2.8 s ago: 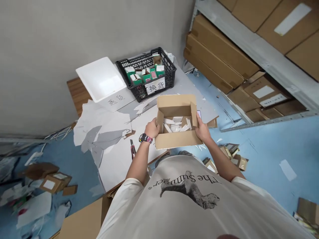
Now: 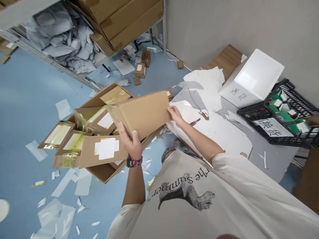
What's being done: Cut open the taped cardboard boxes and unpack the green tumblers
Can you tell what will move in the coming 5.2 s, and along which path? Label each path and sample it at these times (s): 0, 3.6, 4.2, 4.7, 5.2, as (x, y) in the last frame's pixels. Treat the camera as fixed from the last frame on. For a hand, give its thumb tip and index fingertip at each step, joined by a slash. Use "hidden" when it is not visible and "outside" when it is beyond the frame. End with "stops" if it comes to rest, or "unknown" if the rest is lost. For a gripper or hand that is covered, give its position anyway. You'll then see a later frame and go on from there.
long taped cardboard box: (144, 114) (234, 133) (231, 132) (230, 132) (221, 131)
yellow-taped box with white labels: (100, 151) (100, 151) (192, 97) (188, 98) (188, 98)
red and black utility knife: (195, 122) (195, 122) (195, 122) (193, 123) (203, 124)
right hand: (170, 108)/(169, 108) (206, 123)/(204, 120) (220, 136)/(218, 133) (238, 139)/(236, 136) (238, 126)/(238, 125)

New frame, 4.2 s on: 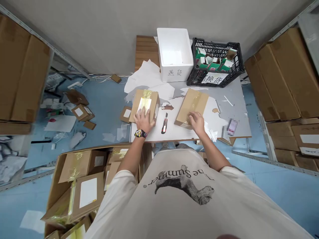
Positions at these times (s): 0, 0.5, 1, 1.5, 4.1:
long taped cardboard box: (192, 108) (192, 107) (189, 109) (167, 114) (198, 116)
red and black utility knife: (164, 124) (167, 119) (174, 116) (150, 122) (211, 102)
left hand: (154, 122)/(152, 112) (166, 126)/(165, 127) (179, 121)/(174, 119) (159, 127)/(154, 125) (181, 122)/(179, 118)
right hand: (189, 116)/(187, 114) (202, 107)/(200, 105) (196, 96)/(195, 94) (174, 102)/(175, 98) (212, 120)/(209, 116)

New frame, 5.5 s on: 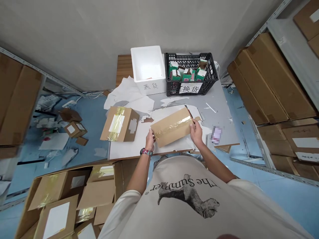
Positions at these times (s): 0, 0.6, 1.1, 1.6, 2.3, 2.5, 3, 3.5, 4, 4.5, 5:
long taped cardboard box: (172, 127) (169, 127) (173, 125) (169, 133) (171, 135) (171, 131) (177, 126) stops
red and black utility knife: (189, 112) (189, 112) (189, 112) (189, 112) (190, 113) (197, 113) (175, 126) (170, 125) (169, 126) (171, 126) (186, 126)
left hand: (149, 127)/(154, 128) (145, 133)/(151, 135) (155, 138)/(154, 137) (155, 135)/(153, 134) (154, 136)/(153, 137) (153, 132)/(152, 131) (164, 132)/(160, 123) stops
right hand: (190, 124)/(190, 119) (185, 137)/(179, 131) (198, 127)/(191, 126) (188, 123)/(188, 127) (186, 114)/(189, 115) (194, 113)/(195, 115) (180, 127)/(176, 124) (177, 124)/(175, 123) (177, 125)/(176, 124) (180, 124)/(179, 124) (197, 124)/(194, 124)

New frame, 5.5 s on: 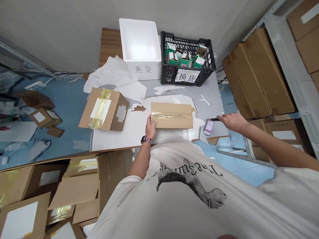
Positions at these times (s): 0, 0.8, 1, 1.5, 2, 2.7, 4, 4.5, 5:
long taped cardboard box: (172, 116) (171, 115) (171, 115) (173, 116) (173, 117) (172, 117) (159, 114) stops
red and black utility knife: (216, 119) (197, 114) (198, 115) (202, 117) (204, 119) (204, 113) (188, 114) (187, 119) (188, 108)
left hand: (155, 119)/(152, 112) (155, 120)/(152, 113) (155, 120)/(152, 113) (156, 121)/(151, 114) (155, 121)/(153, 113) (155, 121)/(153, 114) (168, 114)/(165, 103) stops
right hand: (224, 120)/(220, 119) (205, 116)/(200, 114) (208, 117)/(203, 115) (212, 117)/(207, 118) (216, 122)/(211, 120) (202, 116)/(201, 119) (189, 118)/(185, 114) (188, 122)/(185, 116) (189, 112)/(185, 107)

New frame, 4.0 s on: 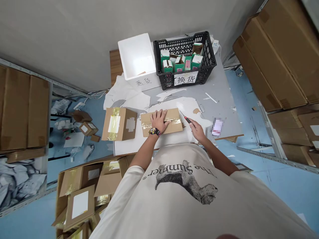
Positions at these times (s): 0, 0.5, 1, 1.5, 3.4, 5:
red and black utility knife: (187, 120) (188, 124) (187, 113) (193, 114) (138, 134) (136, 123)
left hand: (170, 120)/(166, 110) (168, 119)/(166, 110) (168, 120)/(166, 111) (165, 122)/(166, 112) (140, 136)/(139, 131) (140, 125)/(138, 118)
right hand: (189, 123)/(187, 119) (190, 127)/(187, 121) (191, 117)/(186, 111) (196, 116)/(192, 114) (160, 124)/(154, 115) (153, 125)/(153, 122)

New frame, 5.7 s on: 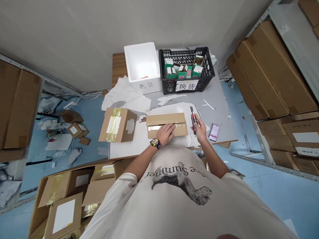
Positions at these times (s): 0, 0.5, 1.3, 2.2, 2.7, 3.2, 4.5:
red and black utility knife: (193, 119) (198, 127) (197, 124) (194, 121) (195, 121) (194, 122) (192, 122)
left hand: (174, 134)/(176, 127) (176, 139)/(176, 126) (175, 140)/(174, 127) (180, 136)/(179, 123) stops
right hand: (195, 122)/(195, 116) (199, 129)/(196, 126) (199, 125)/(194, 123) (195, 124)/(190, 120) stops

